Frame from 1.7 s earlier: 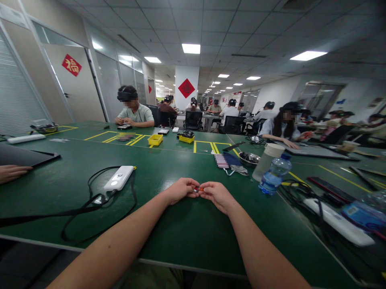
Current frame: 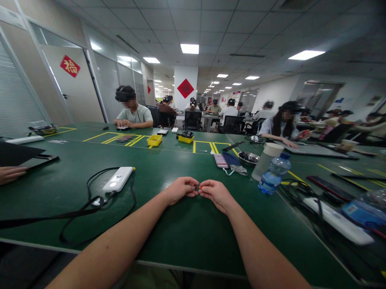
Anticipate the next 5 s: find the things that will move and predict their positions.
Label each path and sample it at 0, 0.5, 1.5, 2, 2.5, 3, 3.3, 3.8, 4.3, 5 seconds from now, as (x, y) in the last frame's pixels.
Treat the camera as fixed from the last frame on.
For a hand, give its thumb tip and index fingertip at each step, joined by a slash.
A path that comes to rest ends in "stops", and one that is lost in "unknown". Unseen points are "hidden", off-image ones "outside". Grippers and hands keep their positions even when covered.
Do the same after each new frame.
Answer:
right hand: (202, 189)/(202, 186) (206, 181)/(202, 186) (201, 191)/(200, 188) (206, 182)/(202, 185) (202, 189)/(201, 187) (204, 182)/(202, 186) (206, 181)/(202, 186) (203, 188)/(201, 186) (201, 191)/(201, 187) (205, 182)/(201, 186)

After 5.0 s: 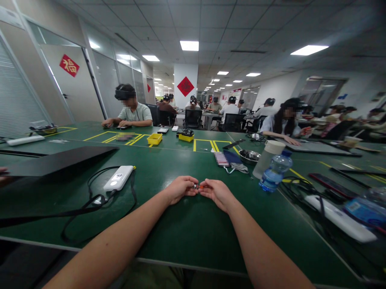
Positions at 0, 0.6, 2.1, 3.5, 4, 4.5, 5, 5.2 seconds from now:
right hand: (206, 180)/(202, 184) (202, 188)/(202, 185) (203, 185)/(201, 185) (206, 182)/(204, 181) (205, 186)/(204, 182) stops

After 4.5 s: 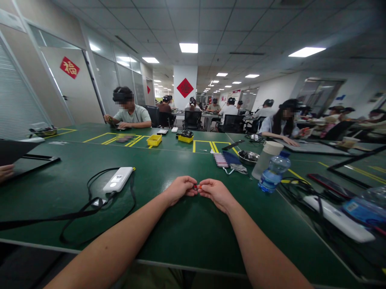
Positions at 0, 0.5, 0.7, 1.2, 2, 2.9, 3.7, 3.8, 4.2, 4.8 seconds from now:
right hand: (202, 188)/(201, 185) (202, 187)/(201, 185) (202, 187)/(201, 185) (201, 187)/(201, 186) (206, 179)/(201, 185) (204, 182)/(202, 184) (201, 190)/(201, 186) (201, 190)/(201, 187) (205, 181)/(202, 184) (201, 190)/(201, 187)

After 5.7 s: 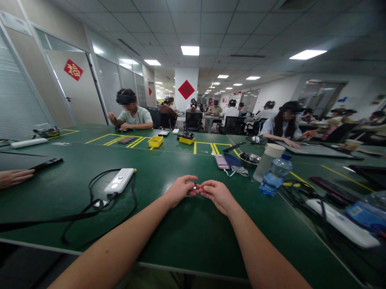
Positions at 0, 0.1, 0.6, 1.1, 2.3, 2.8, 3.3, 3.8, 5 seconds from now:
small silver metal fitting: (195, 187) (195, 187) (196, 188) (192, 183) (195, 179) (195, 178) (194, 178) (197, 183) hidden
small orange plastic plug: (200, 187) (199, 188) (200, 190) (203, 184) (211, 180) (214, 178) (210, 177) (201, 184) hidden
left hand: (197, 187)/(198, 179) (196, 188)/(197, 180) (197, 193)/(198, 187) (196, 187)/(199, 184) (196, 183)/(195, 176) (195, 183)/(194, 176) (196, 182)/(195, 176) (199, 187)/(200, 182) (192, 196)/(197, 185)
right hand: (204, 188)/(204, 186) (203, 190)/(203, 186) (202, 192)/(202, 184) (204, 188)/(202, 181) (214, 180)/(216, 176) (216, 181)/(219, 176) (213, 181)/(214, 174) (202, 188)/(202, 184) (196, 198)/(190, 186)

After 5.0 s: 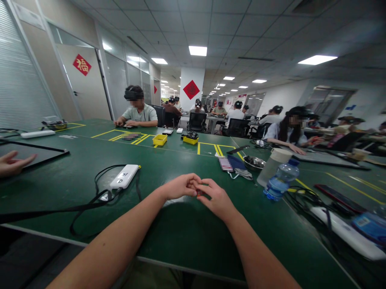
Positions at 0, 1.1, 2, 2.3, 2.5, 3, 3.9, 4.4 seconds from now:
small silver metal fitting: hidden hidden hidden (221, 199) (221, 199) (215, 194) (205, 187) (202, 189)
left hand: (198, 196)/(203, 185) (206, 197)/(204, 194) (193, 187)/(190, 181) (213, 200)/(214, 183) (205, 196)/(210, 182) (208, 205)/(213, 200) (204, 186)/(205, 183) (203, 190)/(205, 182)
right hand: (201, 198)/(195, 186) (209, 184)/(206, 185) (211, 185)/(208, 190) (223, 191)/(220, 192) (219, 192)/(216, 192) (213, 195)/(208, 187) (212, 185)/(210, 183) (211, 188)/(210, 185)

